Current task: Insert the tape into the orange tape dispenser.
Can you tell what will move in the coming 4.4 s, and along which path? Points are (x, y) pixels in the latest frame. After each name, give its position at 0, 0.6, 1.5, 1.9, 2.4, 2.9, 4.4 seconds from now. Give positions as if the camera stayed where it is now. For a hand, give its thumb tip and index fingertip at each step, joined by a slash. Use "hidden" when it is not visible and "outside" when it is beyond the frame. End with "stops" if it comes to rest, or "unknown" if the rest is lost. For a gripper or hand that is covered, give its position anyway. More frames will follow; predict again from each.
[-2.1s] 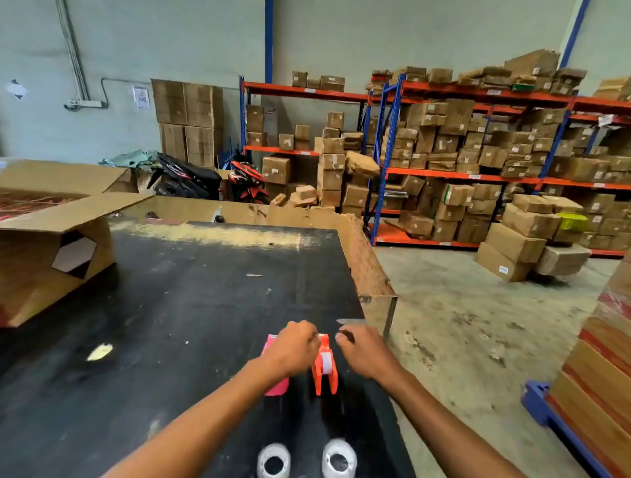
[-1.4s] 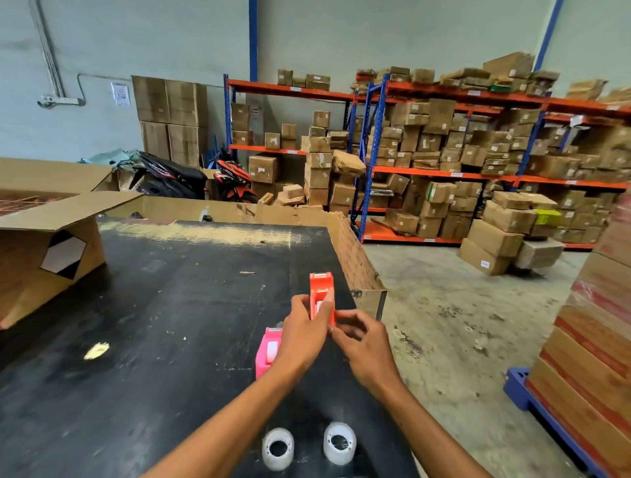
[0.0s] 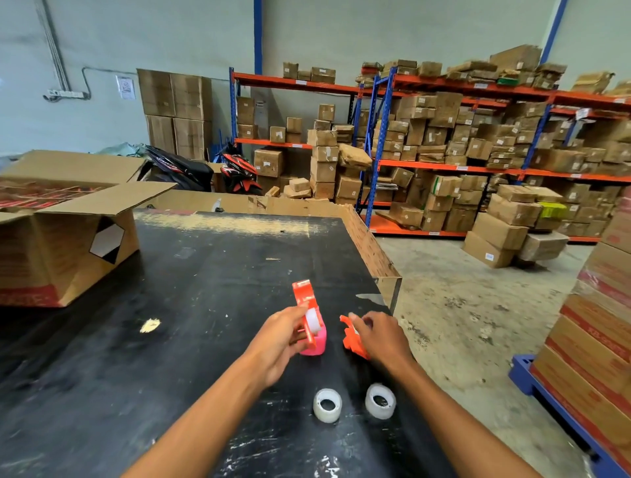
orange tape dispenser body: (306, 309) (341, 326) (328, 358) (331, 353) (327, 324) (311, 327) (333, 315)
orange dispenser side cover: (353, 338) (357, 343) (357, 343) (357, 343) (367, 348) (348, 325) (349, 331)
empty white tape core: (313, 320) (405, 384) (420, 424) stops
clear tape roll: (381, 400) (381, 400) (361, 371) (342, 367) (335, 329) (321, 333) (336, 328)
left hand: (310, 307)/(321, 311) (345, 323)/(350, 326) (332, 352)/(339, 365) (332, 345)/(346, 360) (327, 312)/(340, 328) (313, 320)/(324, 331) (331, 309)/(338, 294)
right hand: (350, 313)/(364, 338) (396, 389)/(398, 380) (363, 366)/(362, 345) (344, 373)/(349, 330) (369, 326)/(371, 331) (346, 325)/(341, 317) (347, 319)/(335, 309)

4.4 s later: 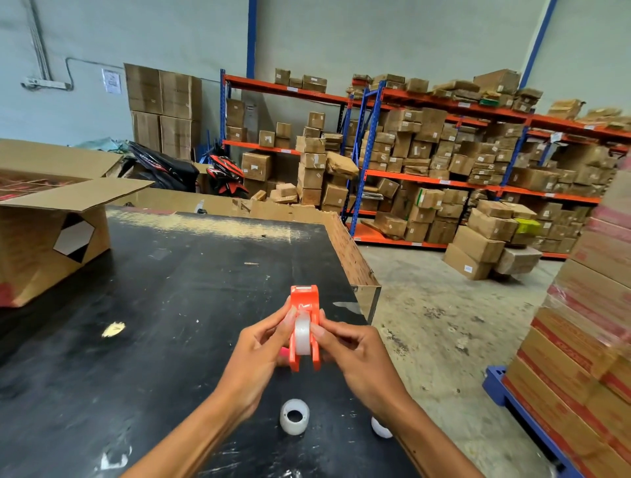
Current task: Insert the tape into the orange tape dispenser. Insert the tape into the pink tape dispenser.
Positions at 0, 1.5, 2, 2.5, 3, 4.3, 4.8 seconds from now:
orange tape dispenser body: (301, 320) (301, 355) (310, 357) (344, 316) (347, 317) (310, 338) (310, 338)
orange dispenser side cover: (315, 337) (324, 360) (323, 364) (349, 340) (350, 335) hidden hidden
clear tape roll: (303, 333) (312, 368) (313, 366) (341, 328) (342, 329) hidden hidden
empty white tape core: (287, 335) (287, 335) (287, 335) (287, 335) (287, 335) (284, 329) (279, 323)
left hand: (298, 314)/(307, 299) (320, 354)/(315, 316) (316, 347)/(309, 344) (340, 330)/(346, 339) (344, 342)/(352, 347) (287, 347)/(272, 341) (294, 357)/(284, 337)
right hand: (314, 325)/(303, 314) (320, 300)/(323, 308) (335, 316)/(332, 332) (343, 330)/(336, 347) (349, 336)/(340, 342) (288, 332)/(292, 324) (297, 334)/(296, 312)

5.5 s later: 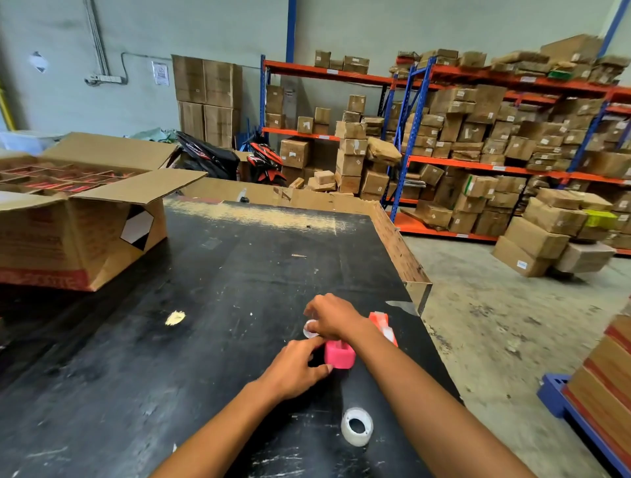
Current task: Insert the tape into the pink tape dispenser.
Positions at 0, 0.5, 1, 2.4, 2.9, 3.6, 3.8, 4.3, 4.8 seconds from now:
clear tape roll: (357, 426) (357, 426) (357, 426) (355, 395) (358, 370) (364, 363) (357, 365) (346, 352) (343, 331)
empty white tape core: (312, 328) (321, 311) (376, 371) (398, 453) stops
small clear plastic spindle: hidden hidden (369, 380) (327, 395) (348, 372) hidden hidden hidden hidden
left hand: (333, 366)/(335, 344) (304, 315)/(308, 314) (370, 362)/(387, 370) (325, 386)/(328, 383) (343, 362)/(342, 367) (347, 360)/(362, 359) (343, 363)/(358, 362) (321, 334)/(350, 351) (329, 343)/(336, 335)
right hand: (308, 325)/(307, 312) (319, 310)/(321, 302) (370, 383)/(374, 378) (349, 412)/(350, 383) (353, 381)/(358, 354) (363, 376)/(369, 345) (358, 377)/(356, 348) (340, 363)/(333, 348) (339, 338)/(337, 334)

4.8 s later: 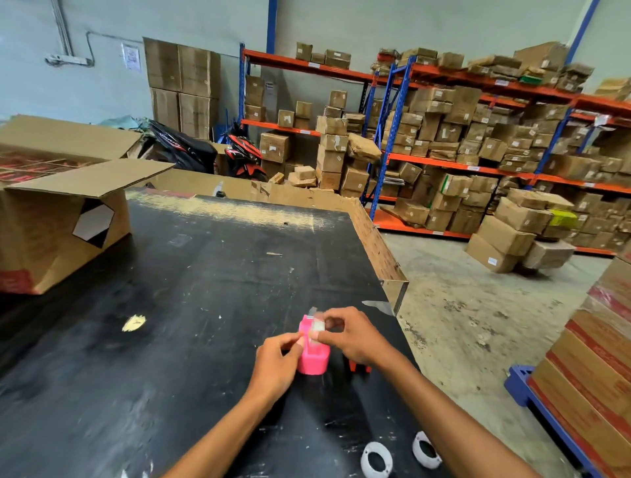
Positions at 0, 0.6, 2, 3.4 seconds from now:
empty white tape core: (427, 450) (427, 450) (427, 450) (410, 431)
clear tape roll: (317, 328) (313, 329) (310, 340) (313, 331)
empty white tape core: (377, 460) (377, 460) (377, 460) (366, 430)
left hand: (302, 341)/(310, 332) (300, 326)/(308, 318) (313, 332)/(307, 333) (382, 457)/(383, 420)
right hand: (312, 335)/(310, 332) (306, 323)/(308, 329) (305, 318)/(307, 323) (403, 443)/(399, 413)

